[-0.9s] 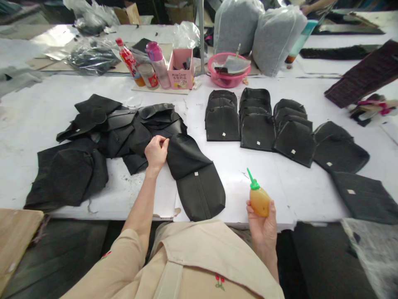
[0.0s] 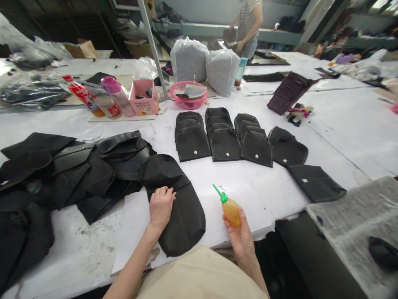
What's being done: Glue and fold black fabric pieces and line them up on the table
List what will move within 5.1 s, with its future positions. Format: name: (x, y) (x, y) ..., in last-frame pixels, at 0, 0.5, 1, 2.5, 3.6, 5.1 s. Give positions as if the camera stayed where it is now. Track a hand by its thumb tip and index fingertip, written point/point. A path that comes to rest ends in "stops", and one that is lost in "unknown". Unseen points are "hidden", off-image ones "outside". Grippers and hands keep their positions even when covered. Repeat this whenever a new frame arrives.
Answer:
yellow glue bottle with green nozzle: (231, 211) (241, 211) (244, 211) (224, 187) (228, 198) (232, 217)
black fabric piece with white sticker: (175, 203) (183, 208) (187, 207) (188, 203) (188, 202) (185, 206)
left hand: (173, 192)/(172, 190) (163, 187)/(164, 189) (194, 181)/(191, 180) (201, 194)/(200, 181) (201, 194)/(199, 181) (205, 221)/(206, 211)
right hand: (240, 207)/(236, 206) (252, 208)/(246, 207) (254, 208)/(247, 207) (219, 191)/(226, 179) (223, 202)/(230, 190) (228, 222)/(235, 208)

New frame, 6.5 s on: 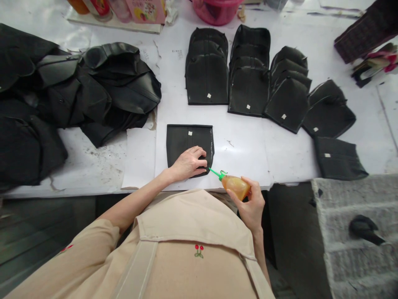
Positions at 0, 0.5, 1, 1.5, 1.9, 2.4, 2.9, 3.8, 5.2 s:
yellow glue bottle with green nozzle: (234, 186) (234, 186) (233, 185) (249, 186) (240, 182) (239, 183) (236, 185) (233, 189) (215, 188)
left hand: (206, 168)/(204, 167) (205, 169)/(205, 166) (206, 169)/(205, 167) (215, 159)/(212, 154) (215, 158)/(213, 154) (215, 157)/(214, 154) (214, 157)/(213, 154) (196, 172)/(197, 165) (190, 166)/(196, 164)
right hand: (230, 190)/(241, 179) (229, 189)/(241, 179) (229, 189)/(239, 178) (247, 188)/(258, 181) (235, 184)/(248, 177) (232, 186)/(247, 178) (231, 189)/(244, 179) (228, 192)/(240, 182) (209, 194)/(220, 181)

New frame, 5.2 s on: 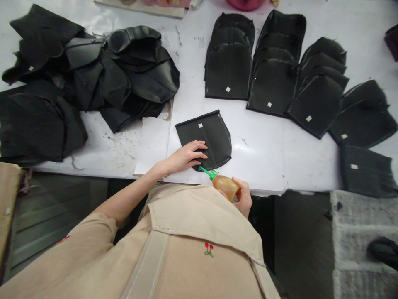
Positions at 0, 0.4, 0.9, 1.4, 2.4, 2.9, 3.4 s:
yellow glue bottle with green nozzle: (225, 186) (227, 189) (252, 194) (250, 191) (236, 192) (226, 189) (216, 185)
left hand: (201, 161)/(207, 160) (203, 161)/(208, 158) (221, 158)/(220, 151) (223, 159)/(222, 151) (224, 159)/(223, 150) (209, 147)/(211, 148) (186, 148)/(183, 146)
right hand: (218, 191)/(231, 180) (220, 195)/(233, 182) (246, 195)/(262, 188) (240, 192)/(259, 187) (229, 194)/(246, 187) (218, 194)/(234, 184) (210, 191)/(223, 178)

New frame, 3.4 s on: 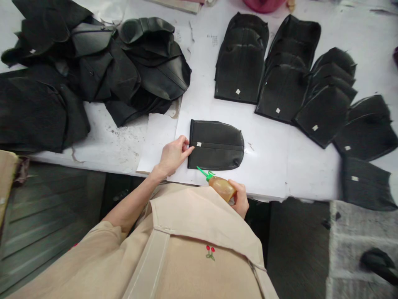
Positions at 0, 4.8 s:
yellow glue bottle with green nozzle: (221, 188) (277, 180)
black fabric piece with white sticker: (215, 145) (342, 153)
left hand: (192, 148)/(189, 146) (138, 51)/(144, 55)
right hand: (214, 194)/(228, 182) (284, 183)/(280, 177)

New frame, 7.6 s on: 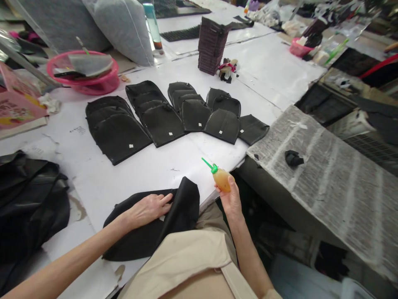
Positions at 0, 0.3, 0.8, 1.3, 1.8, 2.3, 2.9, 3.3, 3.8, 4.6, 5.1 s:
yellow glue bottle with green nozzle: (222, 179) (224, 180) (231, 175) (218, 177) (201, 177) (213, 173) (205, 178) (192, 173) (185, 162) (183, 161) (187, 167)
black fabric piece with white sticker: (155, 220) (157, 219) (142, 206) (159, 199) (160, 197) (128, 207) (148, 203) (149, 192) stops
left hand: (165, 206)/(165, 209) (169, 205)/(169, 209) (140, 200)/(129, 205) (148, 178)/(141, 178) (154, 172)/(154, 172) (116, 186)/(122, 185) (155, 169)/(149, 177) (153, 173)/(151, 167) (160, 178)/(155, 167) stops
right hand: (229, 176)/(224, 176) (231, 177)/(226, 175) (239, 172)/(233, 170) (224, 173)/(220, 172) (202, 172)/(203, 170) (220, 168)/(215, 168) (210, 173)/(207, 173) (191, 169)/(195, 166) (181, 164)/(189, 154) (179, 165)/(183, 153) (183, 172)/(188, 159)

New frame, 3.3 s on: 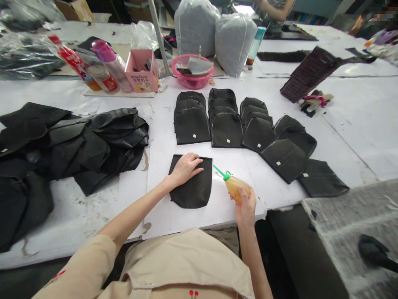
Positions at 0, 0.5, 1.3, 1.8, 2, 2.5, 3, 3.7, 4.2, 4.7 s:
yellow glue bottle with green nozzle: (237, 189) (233, 174) (233, 173) (235, 180) (235, 181) (233, 176) (236, 186) (236, 199) (235, 208) (233, 213)
left hand: (202, 167)/(202, 161) (204, 174)/(204, 162) (203, 174)/(204, 163) (203, 174)/(204, 162) (204, 174)/(204, 162) (204, 174)/(204, 162) (203, 173)/(204, 163) (203, 173)/(204, 163) (201, 175)/(203, 164) (202, 200)/(203, 194)
right hand: (241, 186)/(241, 184) (231, 174)/(240, 169) (229, 175)/(237, 165) (230, 182)/(239, 173) (231, 184)/(239, 174) (229, 178)/(237, 169) (231, 189)/(240, 179) (232, 202)/(241, 191) (231, 212)/(240, 200) (230, 218)/(238, 205)

